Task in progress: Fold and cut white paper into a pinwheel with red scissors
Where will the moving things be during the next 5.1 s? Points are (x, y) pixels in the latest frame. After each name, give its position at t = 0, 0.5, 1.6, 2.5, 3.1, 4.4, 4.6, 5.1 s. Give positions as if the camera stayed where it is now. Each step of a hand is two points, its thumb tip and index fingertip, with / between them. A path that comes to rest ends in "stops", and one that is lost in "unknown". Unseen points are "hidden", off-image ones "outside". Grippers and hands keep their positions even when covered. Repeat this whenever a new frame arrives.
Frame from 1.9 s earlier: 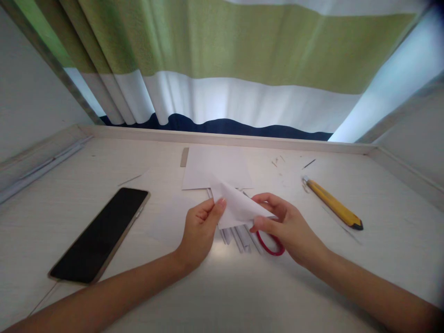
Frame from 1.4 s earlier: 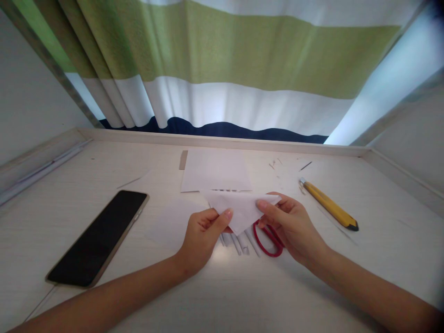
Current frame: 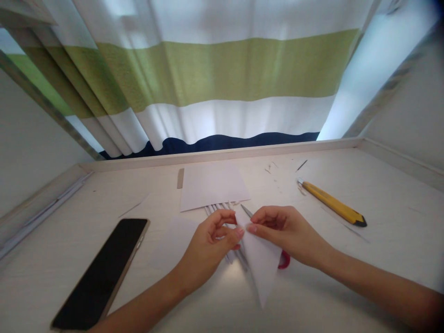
folded white paper triangle: (261, 257) (262, 267) (265, 276) (266, 283) (265, 282) (271, 291) (270, 294) (266, 286)
left hand: (244, 230)/(242, 219) (242, 232)/(240, 225) (244, 233)/(238, 236) (242, 231)/(236, 243) (242, 232)/(239, 236) (239, 230)/(237, 240) (240, 232)/(237, 243) (245, 236)/(241, 244)
right hand: (249, 232)/(251, 231) (249, 241)/(246, 241) (248, 246)/(249, 248) (249, 249)/(252, 254) (248, 253)/(251, 257) (248, 250)/(255, 255) (249, 254)/(258, 258) (248, 250)/(255, 253)

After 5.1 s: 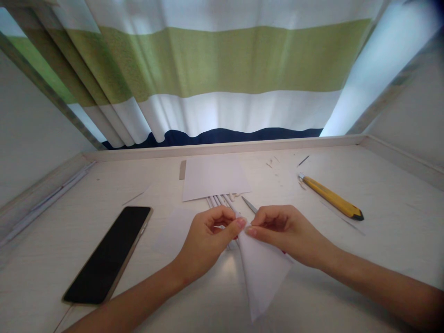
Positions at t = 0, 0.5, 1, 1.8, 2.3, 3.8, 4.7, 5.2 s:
folded white paper triangle: (264, 266) (241, 236) (243, 245) (244, 236) (242, 238) (242, 221) (247, 205) (251, 199)
left hand: (245, 222)/(241, 230) (223, 206)/(219, 212) (222, 204)/(220, 208) (231, 206)/(230, 216) (230, 207)/(224, 221) (236, 213)/(231, 226) (238, 224)/(231, 244) (238, 224)/(232, 242)
right hand: (248, 234)/(254, 238) (252, 227)/(253, 231) (253, 230)/(253, 235) (253, 225)/(256, 231) (252, 225)/(255, 232) (255, 212)/(255, 218) (261, 200)/(262, 203) (266, 194)/(265, 194)

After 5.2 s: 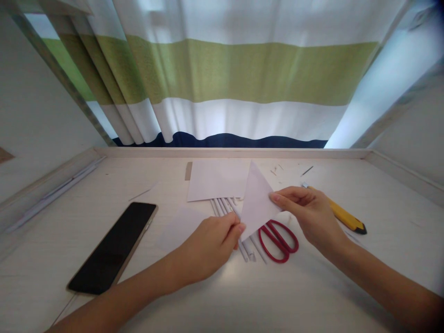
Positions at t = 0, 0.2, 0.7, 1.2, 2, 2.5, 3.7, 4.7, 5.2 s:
folded white paper triangle: (257, 203) (259, 200) (258, 199) (262, 191) (234, 228) (228, 236) (233, 257) (263, 226) (248, 234)
red-handled scissors: (273, 235) (273, 235) (273, 235) (273, 235) (273, 235) (269, 232) (273, 217) (278, 147) (293, 201)
left hand: (244, 226)/(237, 244) (243, 226)/(237, 242) (244, 219)/(237, 241) (241, 215)/(230, 237) (232, 204)/(233, 215) (233, 206)/(234, 220) (235, 208)/(232, 238) (245, 240)/(247, 230) (223, 215)/(233, 216)
right hand: (272, 199)/(271, 199) (272, 197)/(271, 197) (275, 196)/(273, 195) (279, 191)/(276, 192) (268, 231)/(259, 228) (279, 243)/(282, 239) (255, 243)/(269, 229) (263, 181)/(274, 177) (277, 223)/(281, 215)

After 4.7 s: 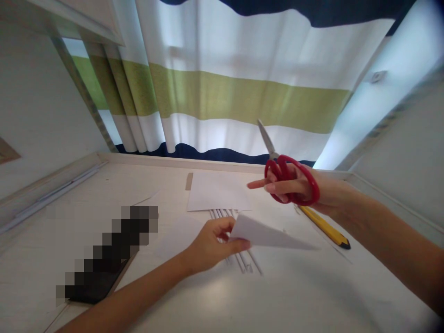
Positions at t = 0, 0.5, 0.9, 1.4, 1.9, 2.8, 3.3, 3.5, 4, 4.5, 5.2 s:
folded white paper triangle: (264, 234) (251, 240) (253, 277) (242, 295) (240, 264) (240, 220) (221, 205) (221, 206) (219, 205) (224, 209) (225, 211)
red-handled scissors: (281, 168) (290, 211) (281, 225) (261, 232) (279, 200) (275, 214) (276, 228) (280, 233) (282, 239) (284, 243) (285, 244)
left hand: (248, 246)/(248, 238) (230, 221)/(240, 222) (226, 219)/(237, 223) (259, 271)/(234, 282) (252, 241)/(242, 264) (246, 227)/(257, 245) (231, 211)/(246, 221) (230, 214)/(247, 228) (228, 215)/(245, 218) (232, 218)/(250, 241) (235, 221)/(252, 230)
right hand: (266, 193)/(275, 191) (276, 231)/(279, 225) (281, 257)/(279, 244) (262, 262)/(257, 250) (267, 214)/(271, 213) (261, 222)/(261, 219) (279, 236)/(262, 237) (283, 237)/(266, 247) (282, 244)/(267, 258) (283, 250)/(271, 264) (285, 252)/(270, 268)

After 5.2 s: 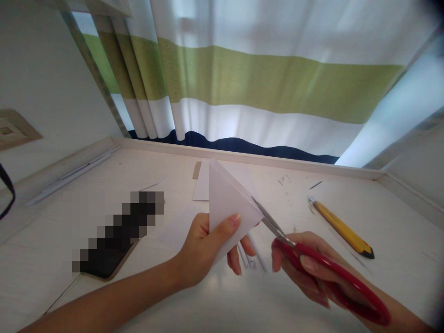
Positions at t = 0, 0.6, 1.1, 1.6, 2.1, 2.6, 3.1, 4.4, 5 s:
left hand: (239, 217)/(259, 228) (239, 217)/(258, 228) (237, 219)/(255, 225) (238, 219)/(254, 245) (239, 220)/(256, 241) (238, 221)/(256, 237) (237, 220)/(257, 227) (237, 217)/(256, 228) (238, 218)/(256, 233)
right hand: (296, 260)/(276, 272) (296, 260)/(278, 274) (303, 261)/(282, 278) (304, 269)/(283, 280) (306, 268)/(281, 278) (305, 269)/(284, 282) (301, 262)/(286, 284) (295, 261)/(292, 279) (294, 267)/(293, 285)

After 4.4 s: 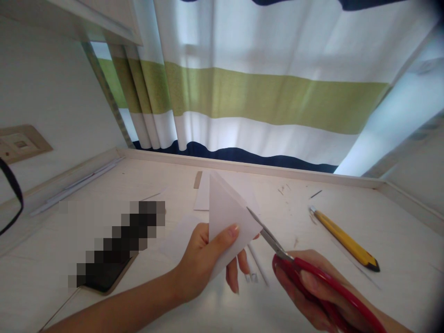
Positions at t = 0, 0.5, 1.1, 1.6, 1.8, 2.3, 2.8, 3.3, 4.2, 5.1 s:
folded white paper triangle: (229, 219) (230, 219) (231, 220) (233, 221) (233, 221) (233, 221) (236, 225) stops
left hand: (237, 227)/(256, 237) (238, 228)/(256, 243) (239, 229)/(257, 242) (241, 231)/(245, 273) (239, 230)/(244, 274) (241, 231)/(252, 264) (241, 235)/(247, 282) (243, 235)/(248, 283) (243, 236)/(249, 281) (243, 237)/(249, 287)
right hand: (294, 271)/(293, 292) (294, 278)/(295, 298) (300, 278)/(284, 296) (297, 275)/(287, 296) (297, 277)/(287, 295) (303, 274)/(289, 297) unknown

